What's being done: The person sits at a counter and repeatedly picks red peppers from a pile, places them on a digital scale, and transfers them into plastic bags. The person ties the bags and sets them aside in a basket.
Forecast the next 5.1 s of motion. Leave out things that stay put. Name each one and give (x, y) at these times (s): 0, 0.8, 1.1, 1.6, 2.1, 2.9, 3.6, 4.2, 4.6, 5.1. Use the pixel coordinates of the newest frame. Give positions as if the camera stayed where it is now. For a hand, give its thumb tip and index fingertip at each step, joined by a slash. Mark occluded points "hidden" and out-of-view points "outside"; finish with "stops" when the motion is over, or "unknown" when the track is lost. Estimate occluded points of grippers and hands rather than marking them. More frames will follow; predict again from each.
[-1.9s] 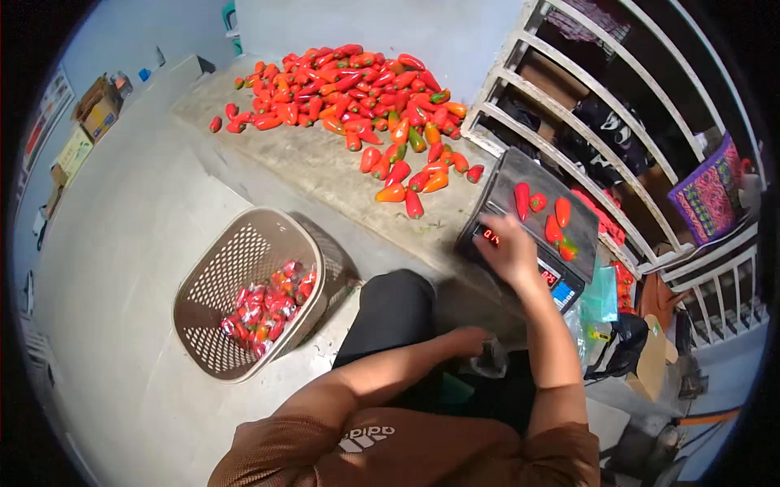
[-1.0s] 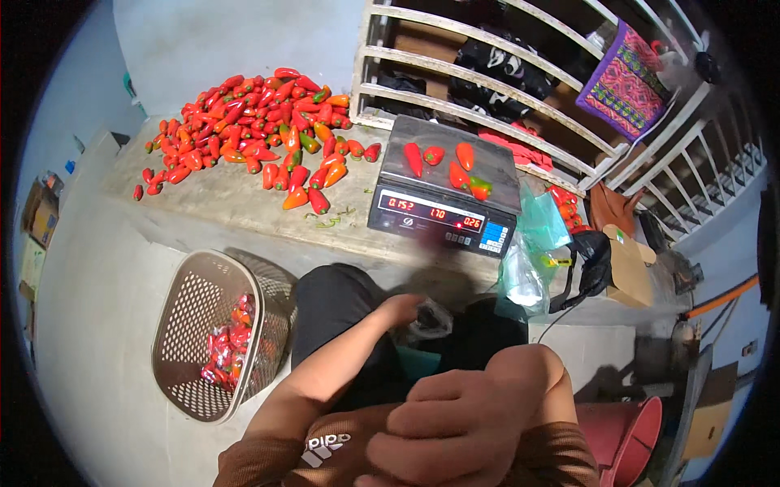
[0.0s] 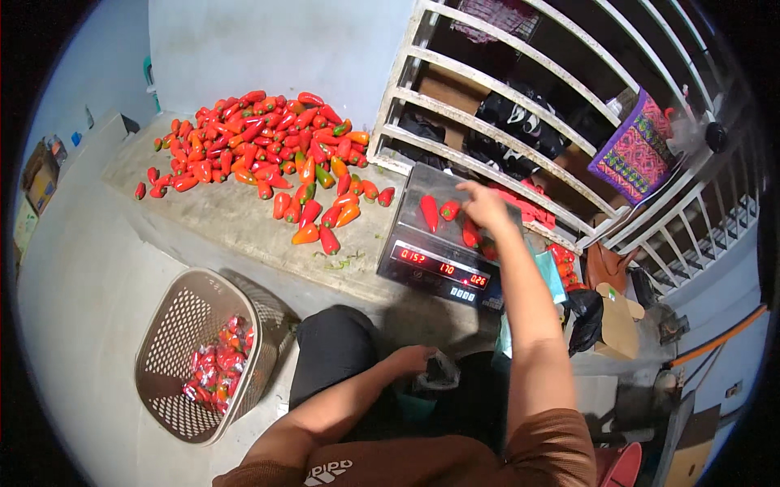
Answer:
clear plastic bag: (439, 371) (439, 374) (436, 372) (434, 369) (443, 363) (416, 349) (420, 340) (424, 347) (398, 360) (405, 345)
small stubby red pepper: (450, 211) (506, 185) (512, 186) (374, 224) hidden hidden hidden hidden hidden hidden
pair of red and green-orange peppers: (477, 240) (477, 240) (477, 240) (477, 240) (472, 226) (423, 322) (416, 331) (420, 337) hidden hidden
long red pepper: (429, 212) (429, 212) (429, 212) (429, 212) (429, 212) (429, 212) (430, 206) (461, 234) (433, 343) hidden
orange-red pepper: (479, 214) (479, 214) (479, 214) (479, 214) (479, 214) (479, 214) (479, 214) (469, 239) (423, 351) hidden
left hand: (420, 365)/(435, 349) (422, 367)/(436, 355) (419, 365)/(433, 349) (419, 363)/(431, 352) (424, 359)/(436, 344) (418, 341)/(424, 318) (414, 332)/(415, 319) (418, 341)/(420, 327) (396, 343)/(404, 320) (387, 346)/(403, 325)
right hand: (467, 203)/(460, 187) (496, 191)/(508, 174) (502, 194)/(513, 176) (368, 223)/(372, 210) (454, 224)/(479, 211) (420, 326)/(418, 315) (423, 214)/(440, 202) (450, 249)/(454, 239) (417, 341)/(408, 331) (394, 341)/(397, 335)

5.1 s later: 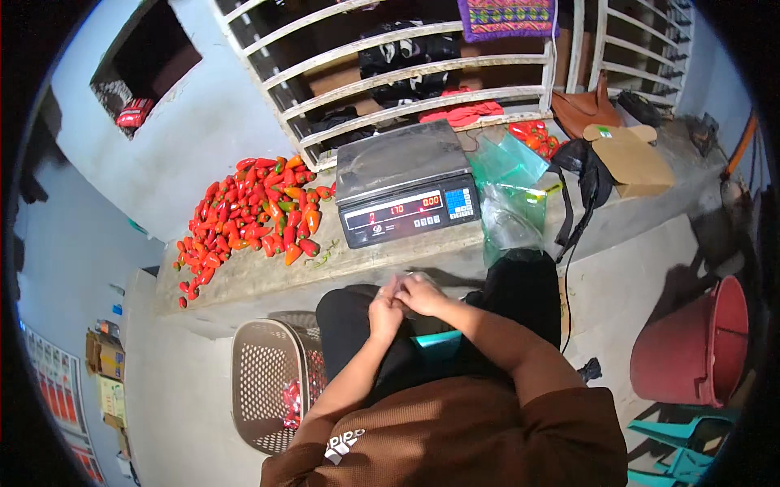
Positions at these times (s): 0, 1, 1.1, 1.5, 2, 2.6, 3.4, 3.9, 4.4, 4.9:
clear plastic bag: (411, 292) (409, 302) (410, 302) (382, 277) (424, 296) (338, 317) (377, 309) (362, 297) (335, 280) (399, 325)
left hand: (392, 300)/(395, 276) (372, 283)/(375, 274) (363, 285)/(366, 273) (356, 273)/(358, 260) (420, 337)/(408, 304) (396, 304)/(390, 283) (381, 299)/(386, 293) (344, 291)/(355, 285) (320, 293)/(333, 288) (398, 310)/(401, 311)
right hand: (399, 294)/(405, 288) (416, 275)/(410, 277) (410, 274)/(404, 278) (387, 287)/(388, 259) (354, 296)/(360, 287) (381, 344)/(363, 242) (382, 329)/(373, 271) (374, 312)/(373, 274) (395, 279)/(392, 238) (372, 307)/(369, 283)

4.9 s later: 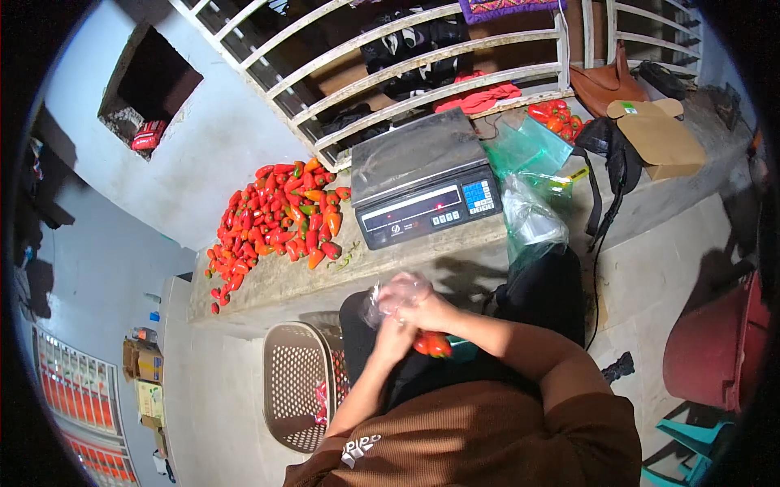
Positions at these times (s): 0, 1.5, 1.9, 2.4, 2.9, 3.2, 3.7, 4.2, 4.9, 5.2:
clear plastic bag: (417, 329) (383, 326) (390, 317) (389, 328) (364, 300) (396, 325) (406, 330) (420, 358) (416, 358) (413, 358)
left hand: (416, 314)/(420, 314) (367, 299)/(381, 303) (355, 296)/(364, 286) (365, 297)/(385, 306) (342, 298)/(361, 303) (373, 300)/(378, 311) (368, 299)/(389, 312) (425, 319)/(432, 338) (412, 316)/(417, 326) (414, 322)/(419, 332)
right hand: (388, 312)/(385, 288) (413, 331)/(376, 312) (403, 299)/(400, 325) (412, 328)/(384, 302) (399, 323)/(382, 314) (396, 321)/(387, 313) (402, 309)/(396, 312) (403, 304)/(400, 307) (410, 331)/(384, 301) (413, 343)/(394, 318)

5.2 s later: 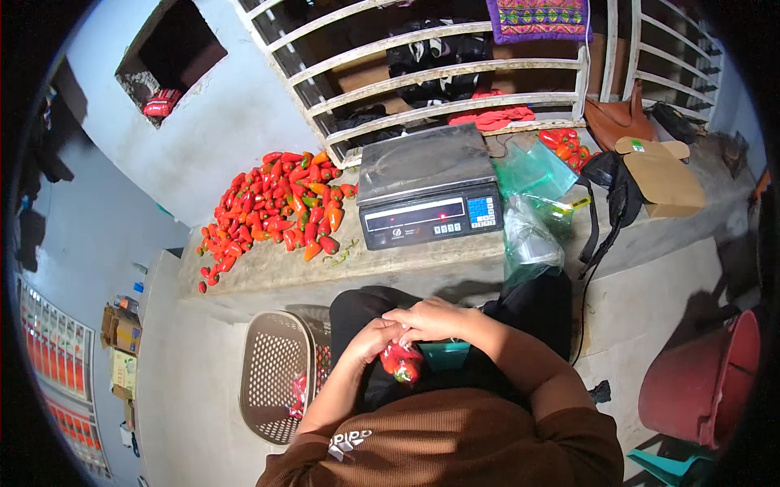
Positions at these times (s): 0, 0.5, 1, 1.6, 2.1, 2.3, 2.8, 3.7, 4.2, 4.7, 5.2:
clear plastic bag: (401, 360) (408, 335) (406, 323) (392, 301) (407, 320) (420, 314) (380, 343) (412, 322) (405, 305) (411, 291) (409, 300)
left hand: (406, 325)/(409, 336) (407, 321)/(405, 317) (395, 305)/(395, 304) (360, 313)/(366, 316) (387, 309)/(390, 314) (408, 303)/(407, 305) (370, 315)/(377, 317) (402, 302)/(405, 300) (401, 299)/(404, 297) (396, 297)/(397, 297) (404, 303)/(404, 301)
right hand: (403, 345)/(387, 319) (411, 315)/(415, 313) (409, 312)/(414, 307) (387, 336)/(385, 328) (417, 305)/(420, 300) (418, 299)/(426, 297) (395, 319)/(401, 331) (406, 301)/(409, 318) (402, 300)/(410, 316) (398, 311)/(397, 314) (406, 323)/(412, 319)

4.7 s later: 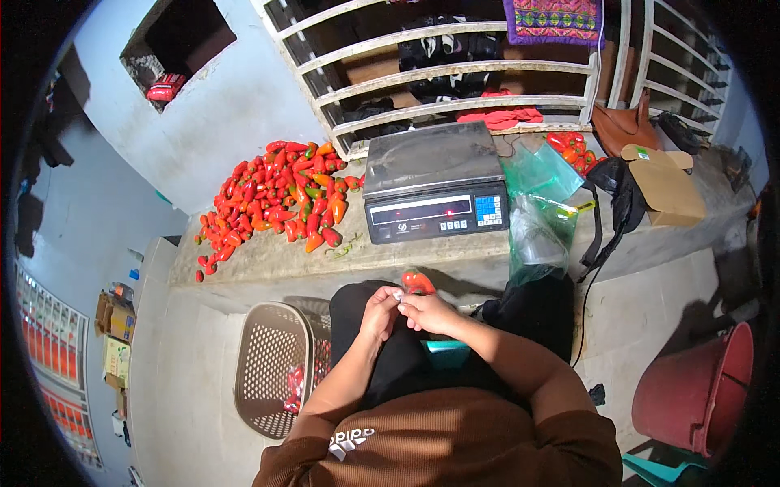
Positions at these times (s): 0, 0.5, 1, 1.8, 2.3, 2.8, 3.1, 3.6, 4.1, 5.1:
clear plastic bag: (414, 286) (412, 296) (415, 310) (416, 313) (417, 317) (418, 318) (419, 319) (422, 322) (416, 314) (418, 321)
left hand: (399, 292)/(400, 292) (406, 298)/(406, 296) (414, 309)/(416, 306) (414, 313)/(419, 308) (417, 317)/(420, 312) (419, 319)/(421, 313) (419, 320)/(421, 314) (421, 319)/(423, 313) (416, 309)/(418, 307) (408, 299)/(411, 294)
right hand: (401, 307)/(399, 309) (408, 318)/(414, 315) (413, 333)/(421, 329) (415, 335)/(420, 333) (420, 341)/(424, 338) unknown

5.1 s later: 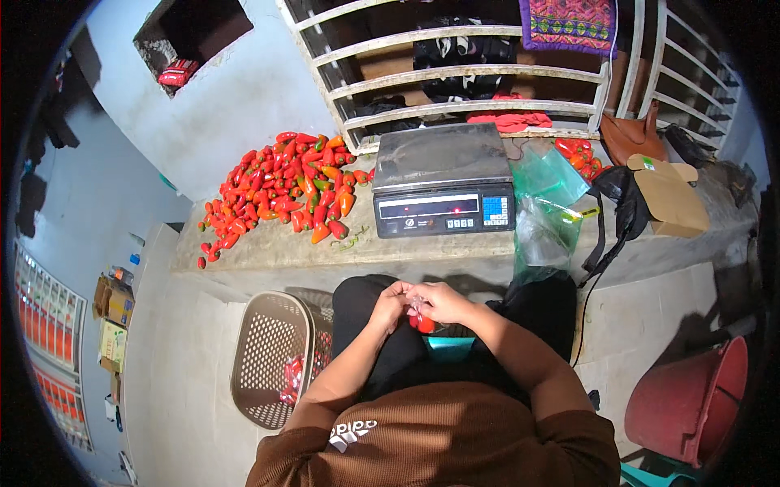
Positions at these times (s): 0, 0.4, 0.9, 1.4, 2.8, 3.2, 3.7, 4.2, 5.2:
clear plastic bag: (420, 317) (431, 345) (438, 360) (423, 345) (425, 358) (445, 354) (443, 352) (445, 357) (312, 301)
left hand: (412, 294)/(415, 290) (415, 307)/(422, 304) (424, 329)/(431, 327) (416, 331)/(410, 330) (428, 332)/(426, 329) (438, 332)/(438, 324) (440, 332)/(438, 324) (438, 330)/(439, 323) (288, 314)/(291, 315)
right hand: (420, 304)/(411, 299) (410, 322)/(409, 319) (418, 344)/(416, 339) (416, 346)/(420, 335) (433, 331)/(430, 326) (446, 324)/(446, 319) (446, 329)/(449, 323) (446, 325)/(448, 320) (444, 292)/(443, 273)

